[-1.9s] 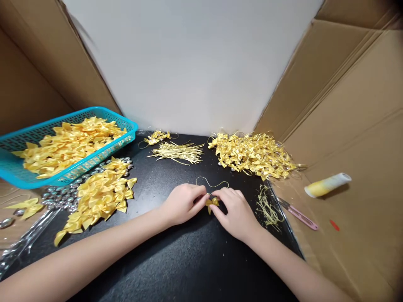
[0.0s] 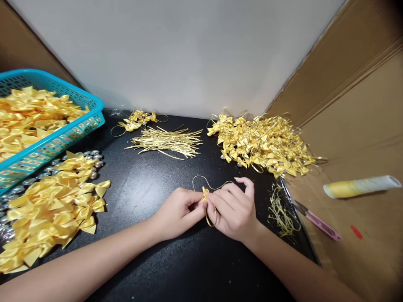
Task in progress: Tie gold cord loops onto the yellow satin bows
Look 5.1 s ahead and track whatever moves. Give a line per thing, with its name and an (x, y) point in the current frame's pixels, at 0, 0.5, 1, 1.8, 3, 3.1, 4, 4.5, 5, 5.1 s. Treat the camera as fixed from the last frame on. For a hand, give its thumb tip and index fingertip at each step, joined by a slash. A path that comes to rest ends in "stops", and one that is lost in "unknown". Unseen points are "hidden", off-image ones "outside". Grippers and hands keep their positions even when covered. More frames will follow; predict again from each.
yellow satin bow with bell: (205, 194) (206, 192) (206, 197) (209, 192) (203, 200) (203, 200) (207, 200) stops
left hand: (209, 203)/(198, 218) (206, 201)/(190, 212) (206, 201)/(192, 214) (205, 200)/(198, 211) (201, 196)/(192, 208) (201, 195)/(194, 207) (203, 202)/(199, 213) (205, 206)/(199, 217) (204, 202)/(198, 215) (204, 201)/(198, 215)
right hand: (211, 199)/(207, 198) (214, 190)/(212, 198) (211, 198)/(213, 206) (215, 195)/(216, 206) (207, 200)/(216, 213) (206, 203)/(215, 217) (214, 198)/(212, 206) (213, 203)/(214, 211) (215, 202)/(218, 212) (216, 204)/(219, 211)

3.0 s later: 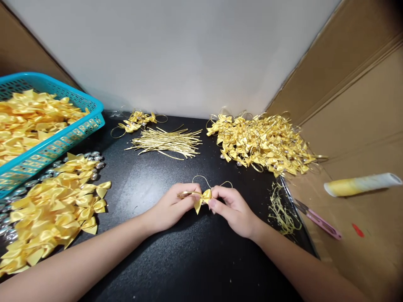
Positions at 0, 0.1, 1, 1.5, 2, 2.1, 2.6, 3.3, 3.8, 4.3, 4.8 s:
left hand: (200, 196)/(192, 208) (200, 195)/(193, 207) (203, 201)/(199, 213) (205, 206)/(198, 217) (204, 202)/(198, 215) (204, 201)/(198, 214) (201, 202)/(199, 215) (204, 200)/(199, 212) (202, 198)/(203, 197) (205, 192)/(203, 200) (192, 193)/(201, 192)
right hand: (207, 200)/(215, 213) (205, 203)/(215, 217) (214, 197)/(211, 206) (213, 202)/(214, 211) (214, 202)/(218, 212) (215, 203)/(219, 211) (221, 197)/(220, 211) (213, 194)/(215, 207) (209, 199)/(211, 207) (207, 199)/(213, 210) (215, 201)/(212, 208)

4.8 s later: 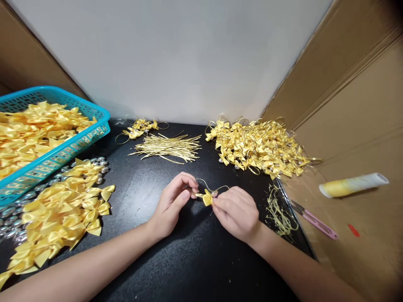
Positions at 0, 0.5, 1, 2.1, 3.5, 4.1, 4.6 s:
yellow satin bow with bell: (207, 198) (206, 200) (205, 198) (205, 203) (203, 198) (204, 193) (202, 190)
left hand: (192, 194)/(200, 193) (203, 201)/(207, 211) (205, 204)/(206, 209) (201, 193)/(197, 204) (203, 193)/(201, 201) (205, 204)/(205, 208) (205, 204)/(205, 203)
right hand: (214, 202)/(211, 209) (214, 206)/(213, 199) (213, 205)/(209, 207) (214, 196)/(211, 208) (211, 200)/(210, 203) (211, 203)/(208, 206) (207, 204)/(207, 203)

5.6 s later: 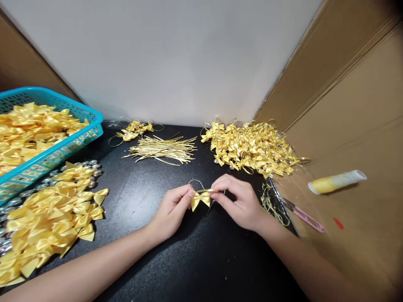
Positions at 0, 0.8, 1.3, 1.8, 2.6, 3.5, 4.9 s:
yellow satin bow with bell: (201, 200) (213, 203) (215, 207) (217, 212) (217, 214) (213, 212) (208, 204)
pink thread snips: (303, 216) (302, 210) (263, 221) (233, 223) (235, 223) (288, 209) (311, 222)
left hand: (194, 191)/(188, 209) (208, 202)/(207, 198) (209, 210)/(206, 206) (209, 215)/(206, 215) (209, 216)/(206, 218) (207, 207)/(205, 208) (202, 203)/(202, 207)
right hand: (215, 192)/(212, 197) (303, 213)/(304, 214) (266, 223)/(259, 215) (233, 224)/(229, 228) (232, 221)/(231, 231) (278, 210)/(280, 206) (215, 201)/(212, 204)

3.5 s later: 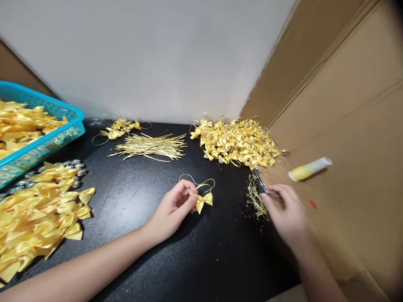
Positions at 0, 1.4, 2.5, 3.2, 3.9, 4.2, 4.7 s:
yellow satin bow with bell: (204, 201) (199, 195) (196, 199) (197, 199) (201, 197) stops
pink thread snips: (271, 195) (291, 205) stops
left hand: (198, 197)/(196, 199) (194, 194)/(194, 198) (194, 194)/(187, 210) (195, 196)/(191, 211) (196, 201)/(198, 208) stops
right hand: (262, 197)/(264, 193) (205, 192)/(203, 195) (202, 195)/(204, 202) (203, 197)/(207, 199) (202, 200)/(207, 201) stops

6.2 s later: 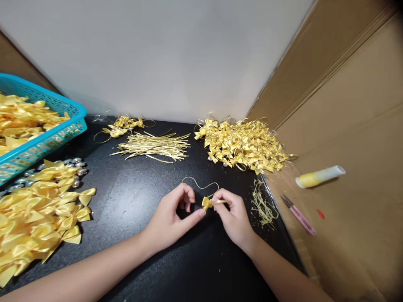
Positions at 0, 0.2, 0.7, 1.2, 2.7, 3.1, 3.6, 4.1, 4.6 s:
yellow satin bow with bell: (208, 203) (202, 211) (282, 144) (277, 146) hidden hidden hidden hidden hidden
thin gold cord piece: (201, 188) (201, 188) (201, 188) (201, 188) (202, 197) (180, 194) (193, 194) (190, 195) (191, 188)
left hand: (202, 208)/(194, 209) (204, 209)/(203, 211) (199, 203)/(198, 209) (199, 203)/(197, 211) (151, 257)/(151, 265) (177, 198)/(182, 188) (186, 182)/(178, 197) (186, 185)/(177, 200) (177, 174)/(175, 193)
right hand: (212, 199)/(214, 210) (211, 200)/(213, 211) (278, 136)/(277, 142) (281, 137)/(284, 135) (181, 191)/(186, 194) (176, 186)/(180, 190) (190, 185)/(186, 178) (190, 184)/(184, 182) (191, 178)/(191, 184)

